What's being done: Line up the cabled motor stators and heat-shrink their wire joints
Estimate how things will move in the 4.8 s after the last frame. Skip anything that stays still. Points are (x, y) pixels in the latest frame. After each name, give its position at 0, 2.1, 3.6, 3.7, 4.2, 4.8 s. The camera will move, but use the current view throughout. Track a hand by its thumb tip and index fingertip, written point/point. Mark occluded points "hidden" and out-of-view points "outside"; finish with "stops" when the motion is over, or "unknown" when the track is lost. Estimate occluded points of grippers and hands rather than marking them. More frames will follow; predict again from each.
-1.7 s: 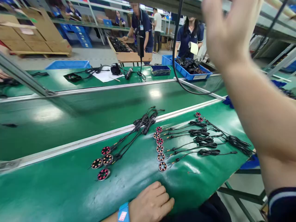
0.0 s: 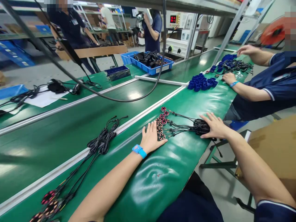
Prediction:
bunch of cabled motor stators: (181, 128) (200, 98) stops
red-wound stator with cable: hidden hidden (125, 166) (125, 168) (125, 175) (132, 173)
left hand: (166, 140)/(155, 121) (156, 136)/(153, 127) (128, 169)/(124, 162) (128, 171)/(125, 164) (129, 176)/(125, 169) (135, 175)/(132, 167)
right hand: (201, 136)/(199, 116) (186, 126)/(187, 117) (146, 150)/(142, 150) (149, 151)/(143, 152) (173, 130)/(171, 130) (192, 140)/(190, 138)

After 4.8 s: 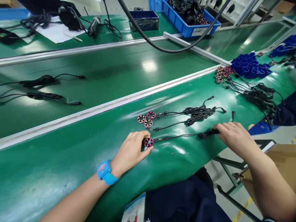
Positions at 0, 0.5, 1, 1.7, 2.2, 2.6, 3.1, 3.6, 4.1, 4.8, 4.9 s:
red-wound stator with cable: (148, 142) (147, 144) (147, 143) (148, 152) (148, 154) stops
copper-wound stator with cable: (148, 123) (148, 123) (148, 123) (148, 123) (146, 129) (147, 129) (145, 132) (147, 138) (144, 142) stops
copper-wound stator with cable: (142, 118) (142, 118) (142, 118) (142, 118) (142, 118) (136, 125) (136, 121) (136, 121) (136, 121) (138, 128) (139, 129)
left hand: (150, 145)/(148, 137) (147, 146)/(148, 138) (148, 146)/(146, 137) (152, 157)/(151, 142) (144, 134)/(145, 130) (139, 129)/(139, 123) (144, 137)/(145, 134) (148, 140)/(147, 136) (142, 134)/(138, 129) (140, 130)/(139, 122) (143, 131)/(142, 124)
right hand: (219, 133)/(216, 129) (159, 142)/(152, 143) (163, 146)/(153, 141) (163, 149)/(153, 142) (160, 135)/(149, 129) (153, 139)/(150, 126) (153, 140)/(147, 127) (153, 132)/(153, 134) (161, 127)/(154, 119) (154, 130)/(146, 127) (156, 131)/(148, 129)

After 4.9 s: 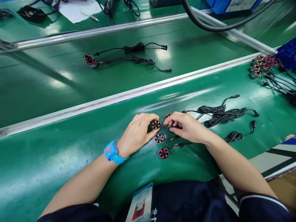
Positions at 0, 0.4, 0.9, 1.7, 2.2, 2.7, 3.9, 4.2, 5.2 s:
copper-wound stator with cable: (155, 125) (161, 130) (158, 127) (152, 129) stops
red-wound stator with cable: (168, 117) (168, 117) (168, 117) (168, 117) (168, 117) (159, 114) (156, 119) stops
left hand: (158, 127)/(159, 119) (163, 131)/(165, 127) (162, 132)/(162, 129) (162, 130)/(162, 130) (163, 121)/(163, 114) (158, 117)/(162, 110) (158, 124)/(157, 121) (159, 129)/(156, 122) (156, 126)/(153, 122)
right hand: (172, 129)/(165, 126) (173, 134)/(171, 129) (173, 130)/(167, 121) (167, 129)/(167, 118) (186, 115)/(182, 106) (178, 116)/(166, 113) (174, 108)/(170, 105) (215, 108)/(213, 106) (238, 119)/(234, 119)

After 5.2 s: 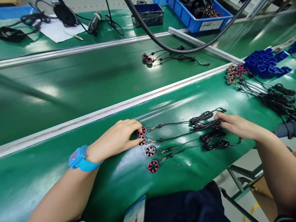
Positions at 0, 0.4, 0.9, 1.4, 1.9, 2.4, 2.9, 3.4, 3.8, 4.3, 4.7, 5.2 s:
red-wound stator with cable: (149, 61) (149, 61) (149, 61) (148, 55) (115, 117) (121, 123) (123, 121) (133, 120) stops
copper-wound stator with cable: (145, 57) (145, 57) (145, 57) (146, 52) (104, 115) hidden hidden hidden (114, 112) (122, 109) (131, 110) (136, 113)
left hand: (144, 138)/(141, 134) (150, 155)/(146, 156) (140, 148)/(142, 141) (123, 129)/(127, 119) (125, 125)/(120, 113) (132, 128)/(127, 121) (132, 126)/(133, 119) (135, 123)/(141, 115) (123, 116)/(122, 113) (131, 112)/(129, 110) (139, 116)/(135, 113) (141, 121)/(139, 119)
right hand: (221, 123)/(218, 123) (214, 126)/(212, 125) (166, 72)/(167, 63) (155, 62)/(157, 58) (121, 118)/(118, 109) (161, 79)/(152, 78) (178, 87)/(175, 85) (197, 107)/(194, 104) (168, 79)/(160, 78) (193, 89)/(194, 92) (198, 107)/(196, 105) (206, 112)/(203, 108)

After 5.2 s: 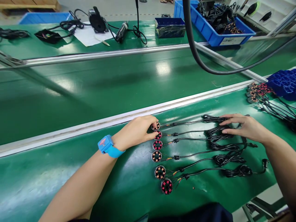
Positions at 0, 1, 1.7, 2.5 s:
left hand: (157, 132)/(155, 130) (158, 138)/(158, 139) (156, 139)/(156, 140) (158, 169)/(158, 165)
right hand: (224, 130)/(221, 125) (170, 133)/(167, 133) (165, 132)/(165, 133) (180, 161)/(179, 162)

